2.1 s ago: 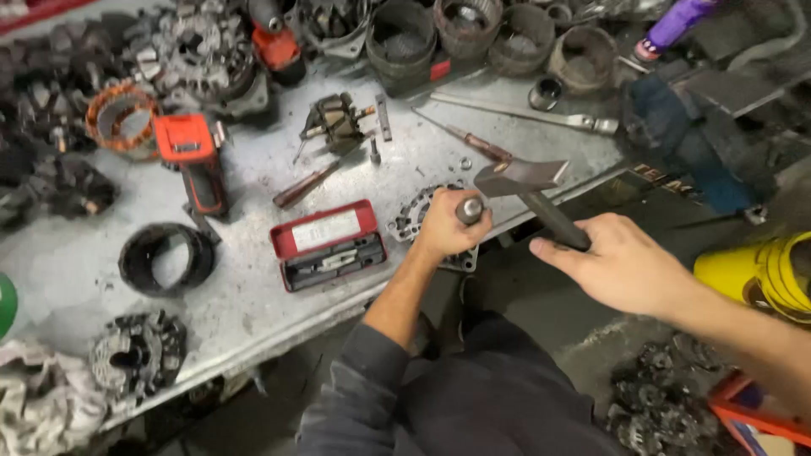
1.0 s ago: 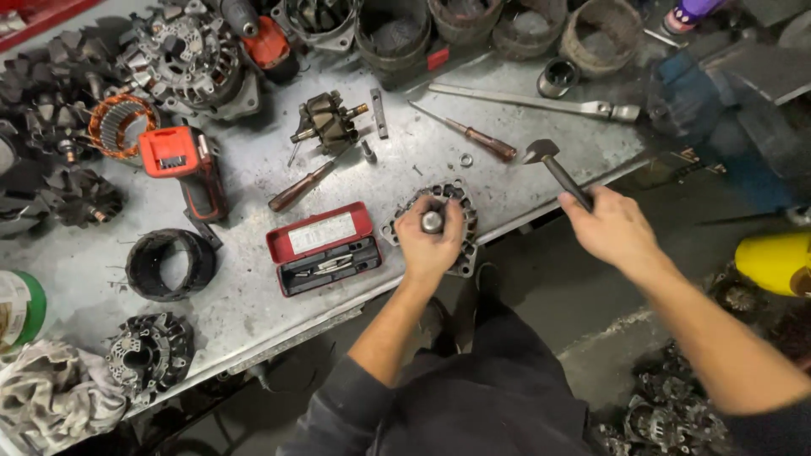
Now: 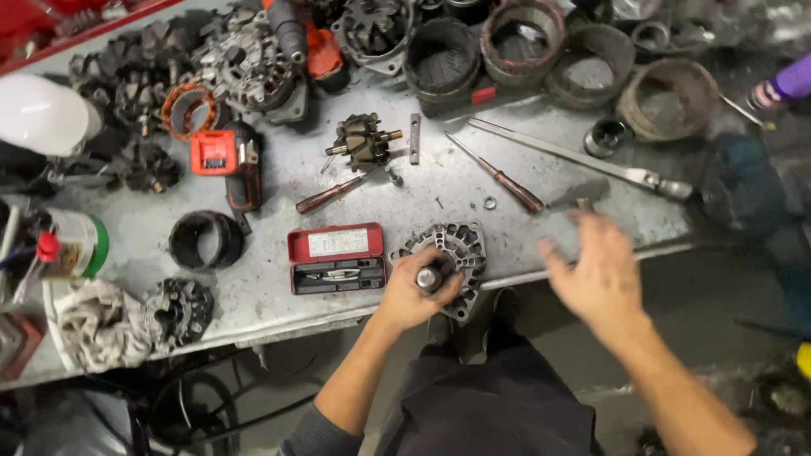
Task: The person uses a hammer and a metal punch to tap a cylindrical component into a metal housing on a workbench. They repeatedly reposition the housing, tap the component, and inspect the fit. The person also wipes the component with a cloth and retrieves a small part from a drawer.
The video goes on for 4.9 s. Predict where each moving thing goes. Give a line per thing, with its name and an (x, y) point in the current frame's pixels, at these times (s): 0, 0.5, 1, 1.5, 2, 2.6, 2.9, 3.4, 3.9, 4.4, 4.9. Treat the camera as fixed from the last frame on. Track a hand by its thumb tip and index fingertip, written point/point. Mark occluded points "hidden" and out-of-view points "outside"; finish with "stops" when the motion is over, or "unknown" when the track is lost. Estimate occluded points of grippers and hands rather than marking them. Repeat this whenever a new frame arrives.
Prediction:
hammer with dark handle: (583, 206) (583, 206) (583, 206) (583, 206) (583, 206) (583, 206) (583, 206) (583, 206) (608, 217) (605, 211) (631, 240)
steel punch (impact driver): (430, 277) (450, 270) (447, 278) (420, 275) (424, 284) (442, 254) (423, 286) (460, 272) (444, 268) (456, 263) (472, 281)
aluminium alternator housing: (446, 260) (446, 255) (467, 266) (469, 264) (465, 257) (455, 257) (436, 254) (450, 254) stops
left hand: (459, 282)/(449, 273) (462, 296)/(460, 251) (444, 321)/(443, 239) (445, 321)/(445, 239) (444, 317)/(444, 237) (460, 311)/(451, 252) (478, 307)/(475, 280) (477, 300)/(472, 289) (483, 280)/(456, 285) (490, 273)/(473, 273) (485, 294)/(476, 291)
right hand: (541, 244)/(573, 216) (438, 279)/(447, 259) (440, 279)/(459, 299) (432, 287)/(417, 270) (412, 300)/(418, 257) (432, 246)/(429, 230) (396, 288)/(397, 264) (572, 275)/(570, 267) (602, 274)/(621, 259) (620, 251)/(629, 242) (611, 291)/(611, 294)

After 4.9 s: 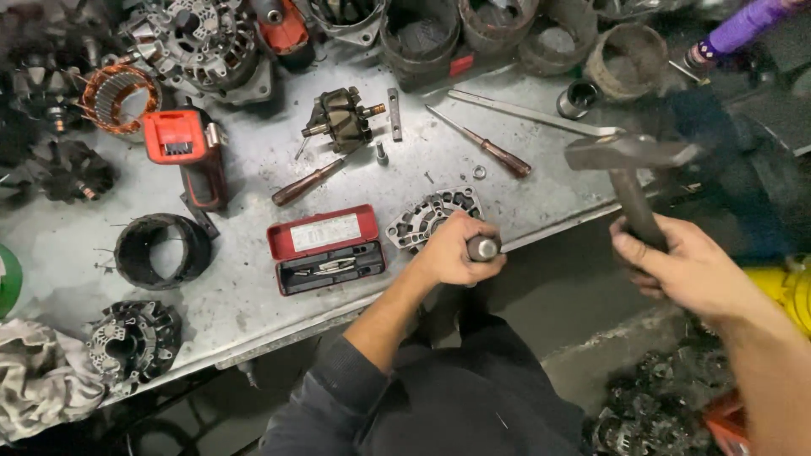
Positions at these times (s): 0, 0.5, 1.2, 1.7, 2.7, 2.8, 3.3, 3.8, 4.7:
hammer with dark handle: (630, 190) (576, 231) (448, 214) (444, 210) (553, 198) (537, 202) (516, 232) (590, 181) (524, 244)
steel punch (impact driver): (483, 248) (467, 236) (465, 248) (455, 240) (470, 225) (468, 222) (461, 224) (471, 237) (463, 239)
left hand: (498, 260)/(488, 258) (486, 246)/(470, 248) (486, 290)/(505, 235) (480, 263)/(483, 243) (486, 237)/(469, 241) (484, 235)/(469, 238) (485, 228)/(464, 235) (490, 245)/(470, 251) (485, 242)/(457, 253)
right hand: (616, 241)/(614, 245) (553, 293)/(594, 307) (454, 262)/(472, 237) (458, 250)/(474, 238) (551, 284)/(558, 279) (544, 285)/(552, 279) (514, 315)/(544, 325) (545, 279)/(579, 287) (518, 323)/(544, 336)

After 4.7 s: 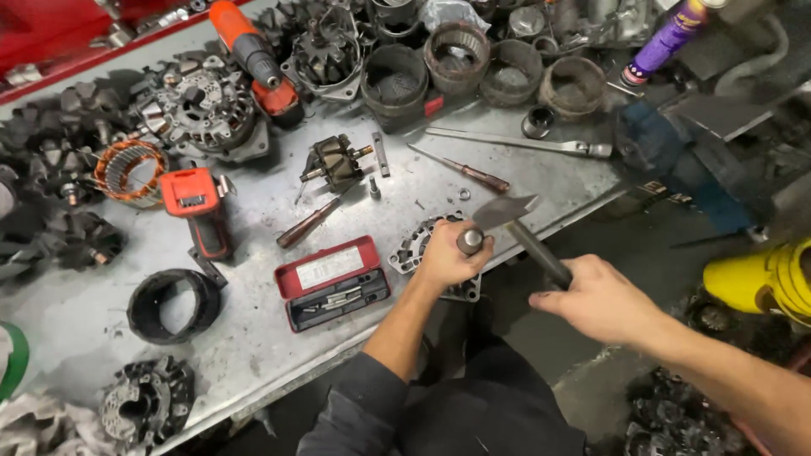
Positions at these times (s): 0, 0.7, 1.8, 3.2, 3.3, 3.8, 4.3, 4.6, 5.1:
hammer with dark handle: (526, 237) (526, 246) (522, 243) (551, 190) stops
steel punch (impact driver): (470, 241) (466, 237) (480, 242) (465, 250) (461, 249) (486, 246) (460, 243) (453, 243) (460, 267)
left hand: (490, 239)/(466, 254) (480, 247)/(477, 244) (499, 240)/(484, 247) (484, 266)/(475, 242) (475, 280)/(463, 232) (466, 300)/(438, 226) (464, 296)/(436, 223) (463, 300)/(438, 227) (467, 281)/(462, 267)
right hand: (535, 307)/(560, 314) (553, 306)/(564, 312) (548, 312)/(557, 312) (455, 253)/(466, 238) (458, 253)/(470, 243) (484, 246)/(503, 256) (477, 249)/(475, 243) (450, 249)/(442, 231) (463, 269)/(443, 252)

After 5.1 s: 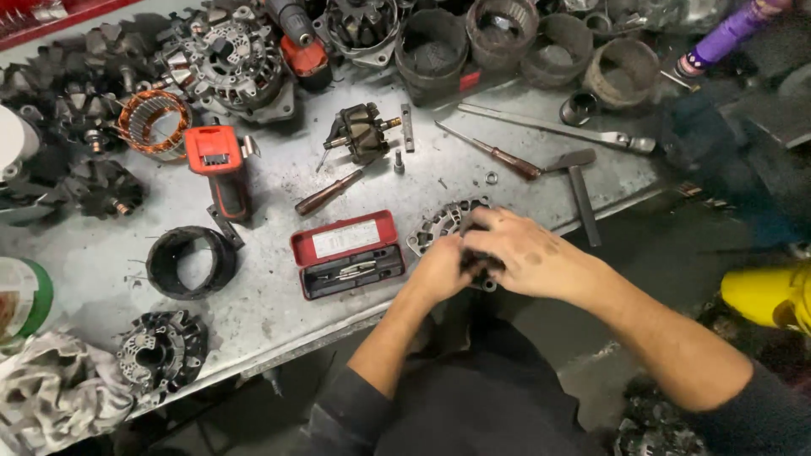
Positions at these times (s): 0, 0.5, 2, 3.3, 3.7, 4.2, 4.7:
steel punch (impact driver): (475, 260) (490, 259) (490, 252) (390, 238) (261, 275) (267, 284) (272, 283)
aluminium alternator housing: (454, 238) (458, 244) (458, 244) (458, 244) (458, 244) (461, 248) (469, 249)
dark metal ring: hidden hidden hidden (595, 247) (548, 316) (490, 315) (498, 315)
left hand: (480, 273)/(476, 258) (489, 271)/(480, 253) (491, 261)/(488, 237) (393, 252)/(395, 230) (262, 308)/(254, 292) (266, 315)/(254, 304) (271, 310)/(250, 307)
right hand: (479, 264)/(459, 244) (481, 269)/(491, 237) (493, 269)/(484, 223) (572, 263)/(572, 237) (537, 317)/(533, 316) (486, 287)/(489, 283) (495, 297)/(501, 285)

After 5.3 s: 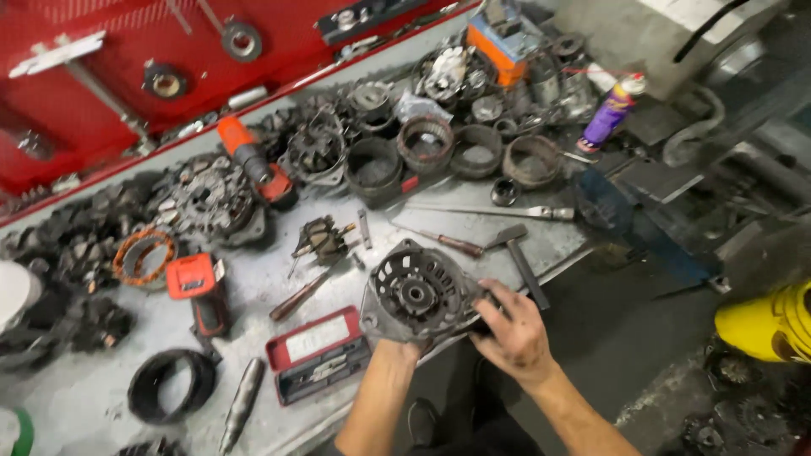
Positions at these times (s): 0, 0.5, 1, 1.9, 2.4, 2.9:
aluminium alternator housing: (417, 295) (478, 269) (604, 253) (692, 355) (657, 330) (614, 299)
left hand: (397, 261)/(423, 259) (436, 266)/(449, 265) (391, 271)/(390, 248) unknown
right hand: (476, 332)/(476, 302) (535, 312)/(549, 287) (641, 318)/(658, 301) (669, 420)/(701, 416) unknown

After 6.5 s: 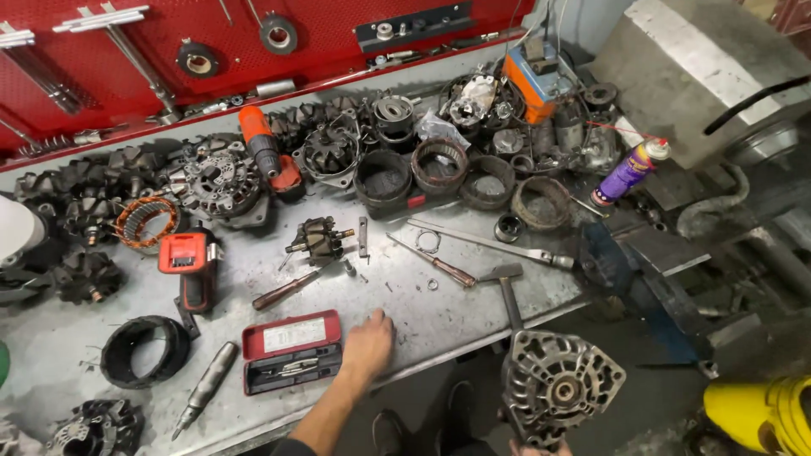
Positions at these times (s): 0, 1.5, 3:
aluminium alternator housing: (561, 384) (414, 352) hidden
dark metal ring: hidden (366, 420) (486, 210)
left hand: (387, 332)/(382, 329) (379, 424)/(379, 410) unknown
right hand: (524, 446)/(537, 410) (426, 412)/(426, 407) (473, 214)/(471, 208)

